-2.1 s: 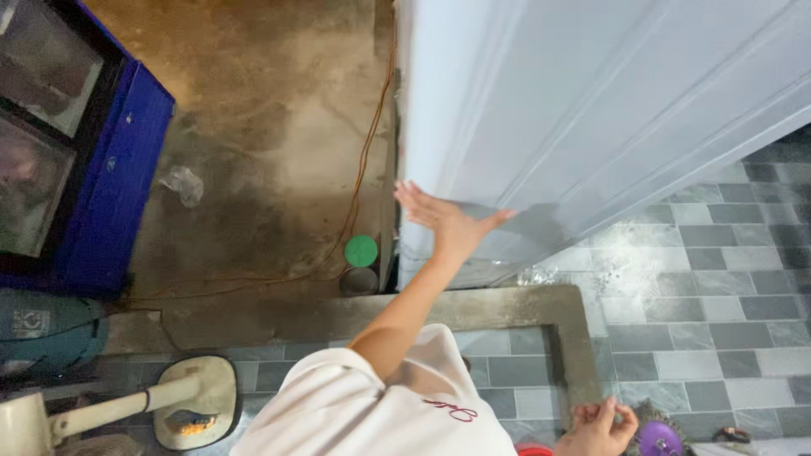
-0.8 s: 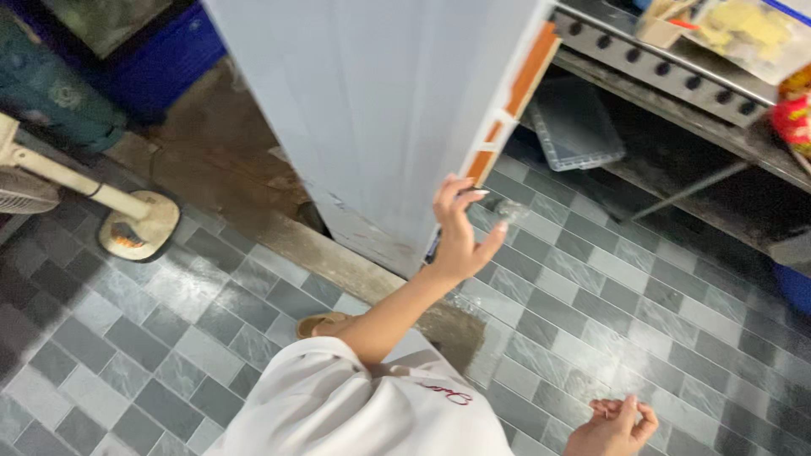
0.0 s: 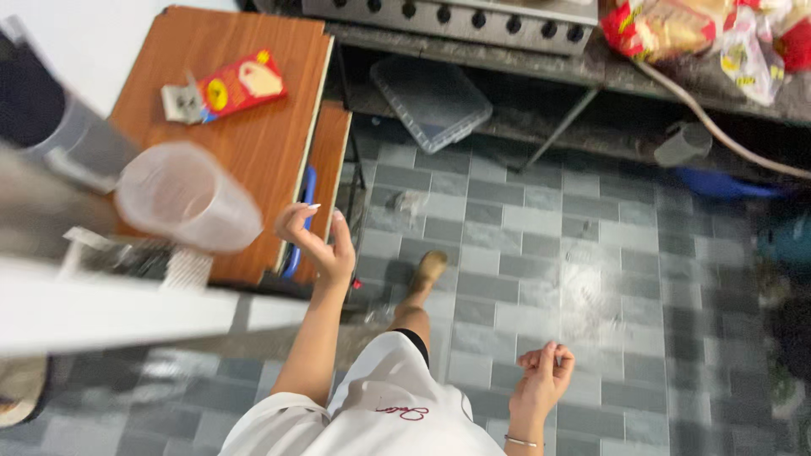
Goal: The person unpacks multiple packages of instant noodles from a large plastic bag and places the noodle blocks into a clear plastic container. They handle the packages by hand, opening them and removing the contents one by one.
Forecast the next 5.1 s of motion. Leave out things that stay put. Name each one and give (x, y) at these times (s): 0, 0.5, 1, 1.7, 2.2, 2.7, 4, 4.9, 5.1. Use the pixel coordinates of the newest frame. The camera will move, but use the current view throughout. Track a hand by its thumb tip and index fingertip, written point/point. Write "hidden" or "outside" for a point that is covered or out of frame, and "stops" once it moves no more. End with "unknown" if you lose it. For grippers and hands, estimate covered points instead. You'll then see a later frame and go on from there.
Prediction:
pale yellow Koreno noodle packet: hidden hidden hidden hidden (567, 223) (504, 251) (527, 204) (526, 260) (516, 266)
left hand: (335, 215)/(315, 209) (424, 90)/(412, 74) (467, 71)/(455, 63) (500, 141)/(482, 139) (562, 258)/(514, 245) (483, 279)/(471, 280) (540, 227)/(509, 251) (526, 295)/(502, 313) (544, 302)/(508, 352)
right hand: (552, 349)/(552, 355) (607, 155)/(612, 163) (712, 38)/(721, 42) (523, 46)/(522, 46) (553, 184)/(546, 187) (537, 201)/(521, 198) (539, 133)/(525, 144) (534, 187)/(525, 190) (519, 239)/(511, 237)

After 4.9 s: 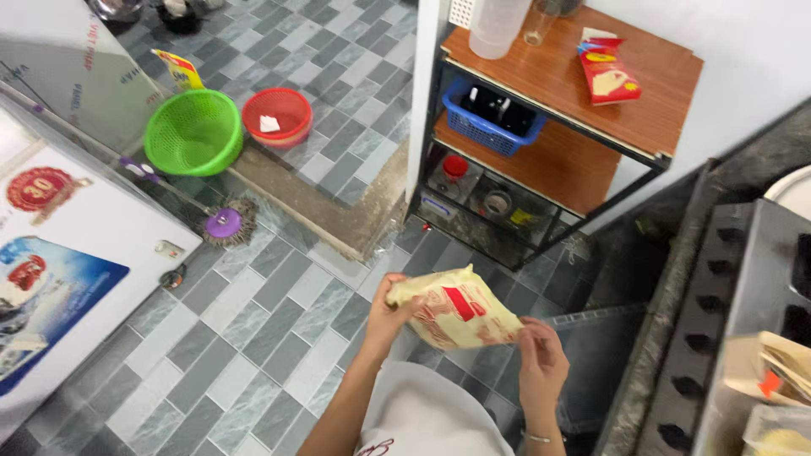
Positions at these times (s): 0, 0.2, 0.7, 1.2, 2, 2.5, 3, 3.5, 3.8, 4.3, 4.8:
pale yellow Koreno noodle packet: (454, 310) (455, 291) (438, 282) (444, 320) (491, 327) (566, 368) outside outside outside outside outside
left hand: (422, 300)/(409, 281) (426, 291)/(396, 244) (439, 264)/(437, 256) (443, 300)/(450, 292) (475, 282)/(474, 281) (550, 374)/(555, 344) (759, 436)/(787, 429) outside outside outside outside
right hand: (524, 333)/(521, 327) (481, 298)/(483, 293) (459, 268)/(459, 265) (464, 287)/(467, 299) (544, 317)/(535, 322) (574, 360)/(576, 358) outside outside outside outside outside

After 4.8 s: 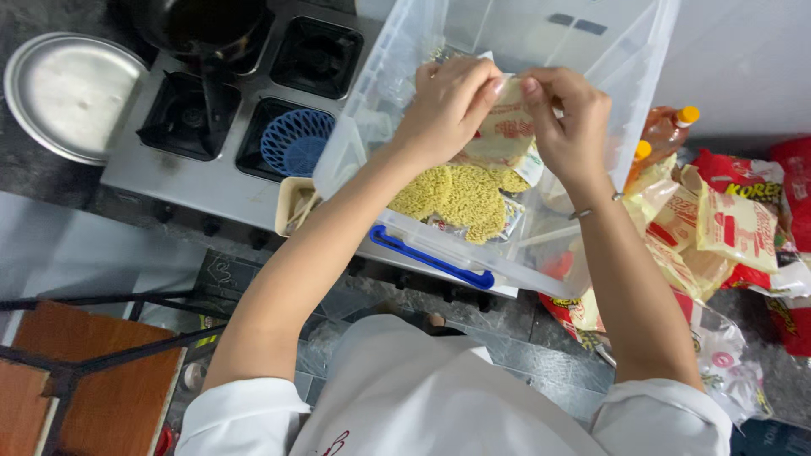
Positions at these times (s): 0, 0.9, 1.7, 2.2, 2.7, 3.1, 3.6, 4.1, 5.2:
pale yellow Koreno noodle packet: (498, 127) (490, 74) (487, 163) (520, 158) (494, 159) (493, 165) (525, 136) (503, 92) (743, 177)
left hand: (506, 83)/(493, 90) (497, 89)/outside (515, 109)/(513, 106) (472, 118)/(480, 108) (512, 125)/(506, 126) (528, 71)/(503, 103) (423, 19)/(423, 19) (475, 98)/(451, 89) (697, 198)/(786, 160)
right hand: (529, 81)/(529, 81) (572, 111)/(599, 61) (583, 157)/(588, 137) (642, 112)/(633, 132) (542, 142)/(550, 136) (516, 123)/(527, 136) (637, 100)/(623, 109) (581, 117)/(547, 120) (661, 351)/(653, 345)

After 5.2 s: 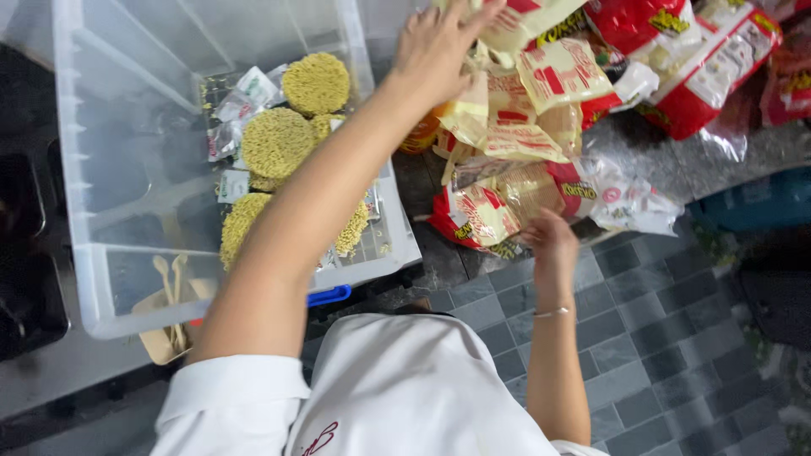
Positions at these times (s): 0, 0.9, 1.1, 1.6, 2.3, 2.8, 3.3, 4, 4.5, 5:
pale yellow Koreno noodle packet: (520, 19) (478, 49) stops
pale yellow Koreno noodle packet: (488, 209) (496, 186) (564, 160) (396, 193) (160, 284) (104, 303) (96, 316) (135, 306) (50, 321) (59, 331)
left hand: (465, 80)/(495, 3) (280, 121)/(272, 91) (307, 151)/(286, 98) (338, 360)/(239, 250) (221, 241)/(204, 191) (200, 261)/(181, 211) (163, 236)/(163, 225) (198, 278)/(182, 233) (213, 220)/(214, 217) (176, 176)/(176, 195)
right hand: (548, 217)/(540, 215) (528, 188)/(524, 190) (629, 197)/(629, 191) (418, 184)/(421, 176) (229, 205)/(216, 195) (234, 238)/(207, 207) (247, 227)/(248, 206) (291, 215)/(298, 202) (211, 223)/(193, 198) (210, 202)/(208, 206)

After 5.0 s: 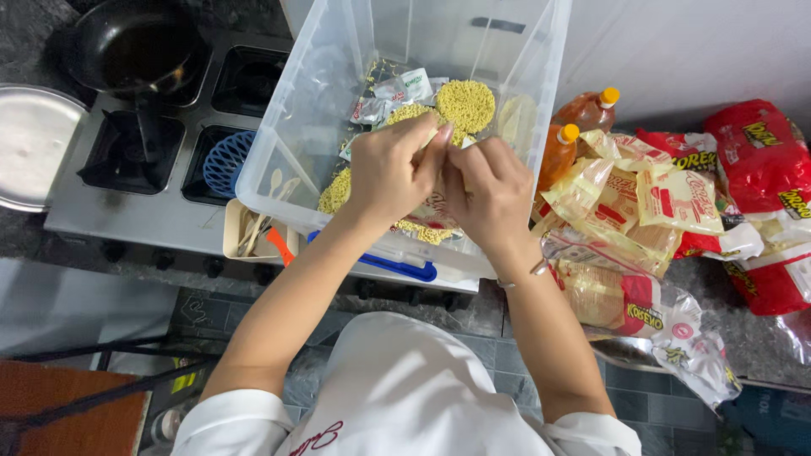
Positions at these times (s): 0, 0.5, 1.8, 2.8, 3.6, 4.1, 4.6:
pale yellow Koreno noodle packet: (437, 196) (453, 161) hidden (647, 166) stops
pale yellow Koreno noodle packet: hidden hidden (589, 284) (642, 282) outside (513, 169) (449, 165)
large red and clear Koreno multipack bag: (606, 298) (606, 298) (599, 298) (617, 288) (566, 274) stops
left hand: (445, 132)/(425, 144) (300, 29)/(305, 41) (619, 102)/(610, 84) (563, 124)/(566, 97) (625, 221)/(648, 152) (458, 159)/(462, 121) (397, 155)/(407, 135)
right hand: (447, 161)/(454, 164) (530, 105)/(528, 110) (603, 273)/(602, 267) (621, 271)/(620, 274) (716, 210)/(703, 202) (564, 144)/(565, 137) (502, 157)/(502, 142)

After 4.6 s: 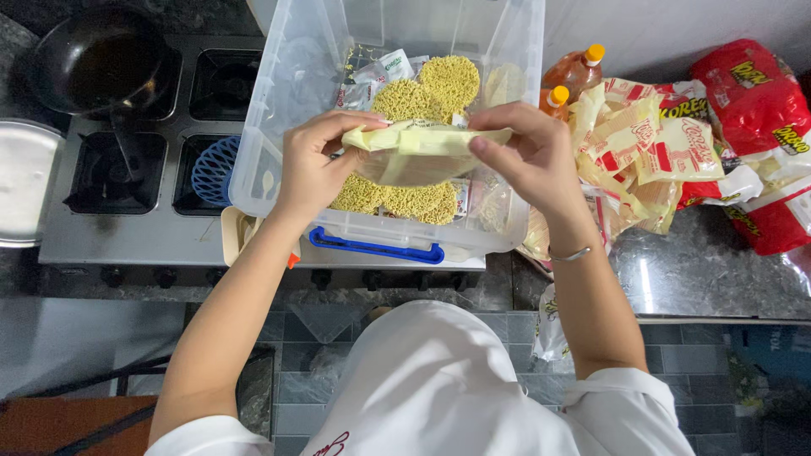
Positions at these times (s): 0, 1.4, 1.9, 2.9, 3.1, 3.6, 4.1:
pale yellow Koreno noodle packet: (421, 152) (415, 124) (356, 103) (552, 81) (696, 104) (678, 158) (678, 158)
pale yellow Koreno noodle packet: (539, 231) (539, 231) (539, 231) (539, 231) (539, 231) (564, 206) (557, 210)
left hand: (371, 146)/(379, 123) (427, 120)/(403, 118) (281, 56)/(290, 73) (376, 141)/(343, 88) (410, 178)/(389, 123) (424, 172)/(414, 143) (417, 176)/(409, 154)
right hand: (480, 136)/(478, 120) (465, 52)/(467, 53) (459, 102)/(460, 67) (591, 84)/(580, 97) (669, 133)/(660, 135) (517, 241)/(530, 232) (531, 238)/(534, 237)

